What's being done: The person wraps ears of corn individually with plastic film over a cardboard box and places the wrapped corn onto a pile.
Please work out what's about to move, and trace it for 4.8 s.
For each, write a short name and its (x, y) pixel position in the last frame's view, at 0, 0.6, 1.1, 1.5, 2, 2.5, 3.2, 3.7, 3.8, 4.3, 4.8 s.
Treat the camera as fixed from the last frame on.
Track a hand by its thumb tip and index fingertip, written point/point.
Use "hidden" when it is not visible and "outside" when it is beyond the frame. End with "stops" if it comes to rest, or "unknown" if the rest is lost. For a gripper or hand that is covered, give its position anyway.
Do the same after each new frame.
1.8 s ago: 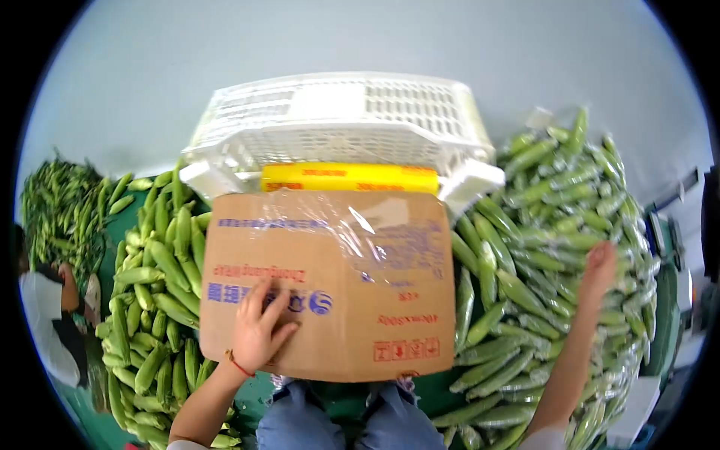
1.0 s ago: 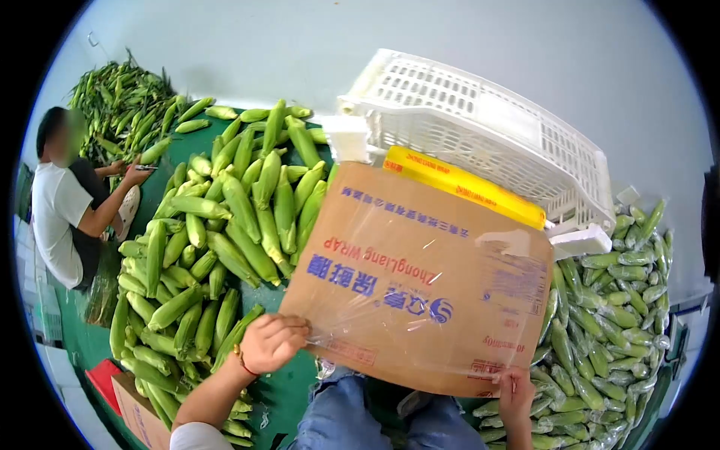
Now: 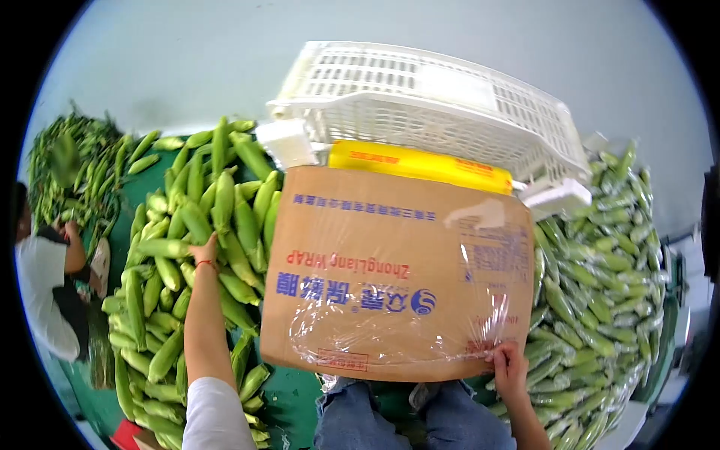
green ear of corn: (197, 223) (328, 292) (420, 302) (420, 287) (439, 288) (422, 405) (484, 326) (601, 322) (592, 332) hidden hidden
yellow roll of plastic film: (421, 166) (421, 166) (421, 166) (421, 166) (421, 166) (421, 166) (421, 166) (421, 166) (421, 166) (421, 166) (434, 159)
left hand: (215, 233)/(198, 238) (289, 335)/(276, 290) (393, 338)/(395, 299) (406, 246)/(402, 241) (404, 253)/(399, 210) (405, 226)/(417, 180) (375, 289)/(388, 293) (534, 382)/(547, 331) (531, 381)/(557, 343) (355, 294)/(355, 255) (313, 237)/(314, 236)
right hand: (496, 354)/(495, 355) (494, 349)/(493, 348) (454, 291)/(462, 278) (449, 274)/(458, 276) (434, 313)/(449, 278) (447, 409)/(444, 370) (518, 327)/(522, 299) (564, 356)/(561, 314) (573, 347)/(564, 331) (566, 293)/(571, 279) (537, 285)/(537, 283)

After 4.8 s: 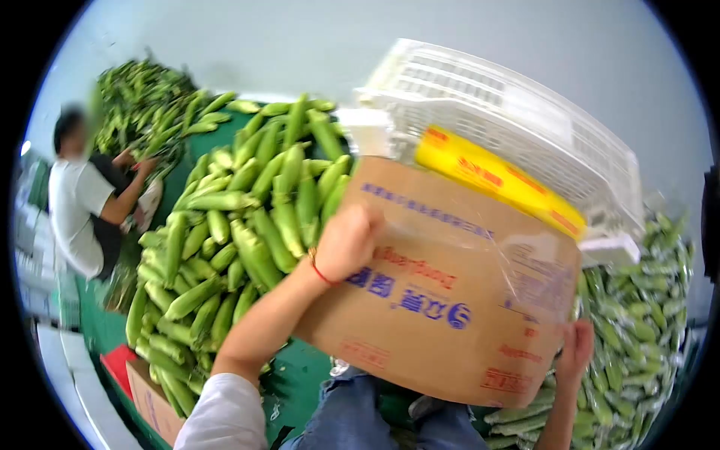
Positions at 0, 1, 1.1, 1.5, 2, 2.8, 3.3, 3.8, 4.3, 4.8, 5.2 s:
green ear of corn: hidden (255, 251) (410, 341) (460, 343) (458, 318) (433, 349) (494, 354) (501, 389) (594, 394) hidden hidden
left hand: (373, 226)/(375, 225) (268, 298)/(250, 267) (348, 346)/(370, 328) (442, 366)/(475, 347) (467, 279)/(464, 268) (458, 261)/(481, 215) (500, 306)/(508, 263) (422, 328)/(430, 349) (513, 412)/(548, 400) (412, 276)/(421, 249) (350, 294)/(353, 288)
right hand: (567, 329)/(567, 328) (498, 391)/(496, 391) (496, 391)/(495, 390) (491, 358)/(506, 344) (488, 323)/(498, 317) (442, 371)/(461, 340) (509, 338)/(458, 378) (560, 398)/(586, 358) (582, 403)/(580, 390) (548, 334)/(556, 321) (540, 365)/(539, 366)

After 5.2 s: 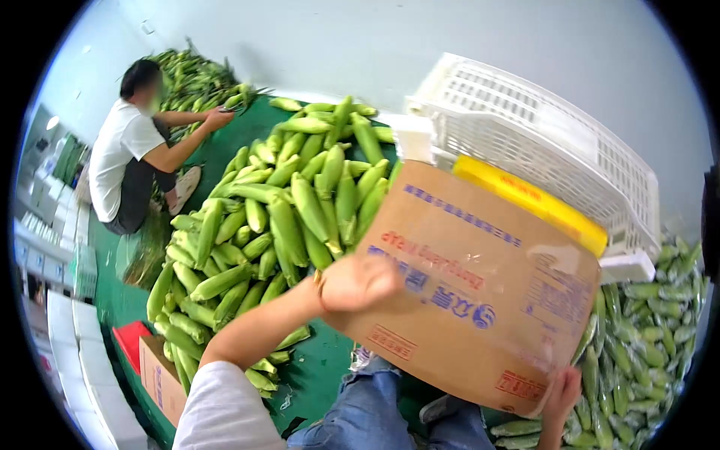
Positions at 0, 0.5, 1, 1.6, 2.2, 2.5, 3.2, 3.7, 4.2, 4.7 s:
green ear of corn: (287, 231) (281, 218) (472, 336) (473, 330) (475, 322) (462, 357) (453, 401) (505, 343) (537, 390) hidden
yellow roll of plastic film: (533, 202) (518, 193) stops
left hand: (388, 285)/(391, 280) (298, 229)/(272, 228) (433, 338)/(474, 328) (415, 278)/(419, 275) (453, 273)/(455, 268) (466, 364)/(476, 323) (503, 251)/(522, 221) (489, 249)/(493, 253) (475, 370)/(478, 363) (483, 378)/(519, 356)
right hand: (554, 375)/(553, 376) (516, 404)/(515, 405) (513, 405)/(513, 405) (503, 329)/(514, 323) (506, 320)/(513, 322) (486, 343)/(499, 340) (471, 421)/(480, 384) (537, 373)/(496, 347) (617, 398)/(628, 367) unknown

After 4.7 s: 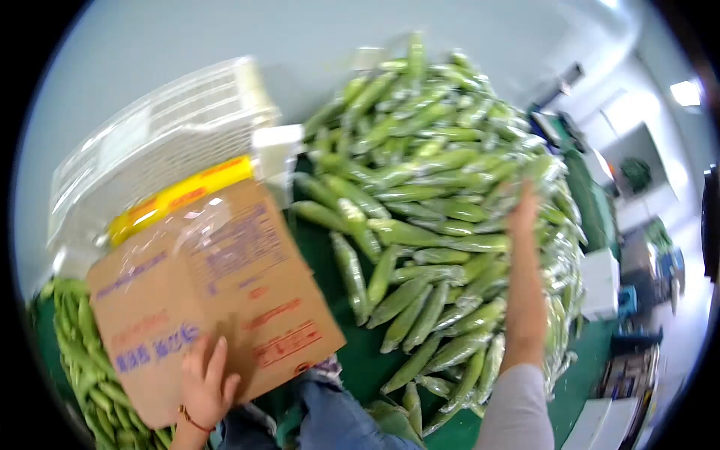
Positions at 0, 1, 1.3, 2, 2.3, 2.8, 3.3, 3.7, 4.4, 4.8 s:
green ear of corn: hidden (107, 400) (107, 400) (169, 371) (163, 360) (177, 346) (161, 335) (162, 355) (203, 390) (128, 399)
left hand: (236, 375)/(225, 341) (144, 404)/(143, 401) (126, 395)/(117, 394) (183, 387)/(175, 366) (185, 388)/(157, 362) (180, 319)/(172, 319) (178, 317)/(166, 296) (183, 344)/(154, 307) (165, 330)/(151, 303) (99, 329)/(97, 299)
right hand: (512, 199)/(519, 181) (311, 321)/(313, 324) (306, 352)/(310, 347) (299, 367)/(298, 362) (202, 338)/(198, 316) (198, 320)/(209, 314) (209, 339)/(191, 303) (215, 356)/(187, 327) (249, 408)/(248, 378) (200, 391)/(189, 397)

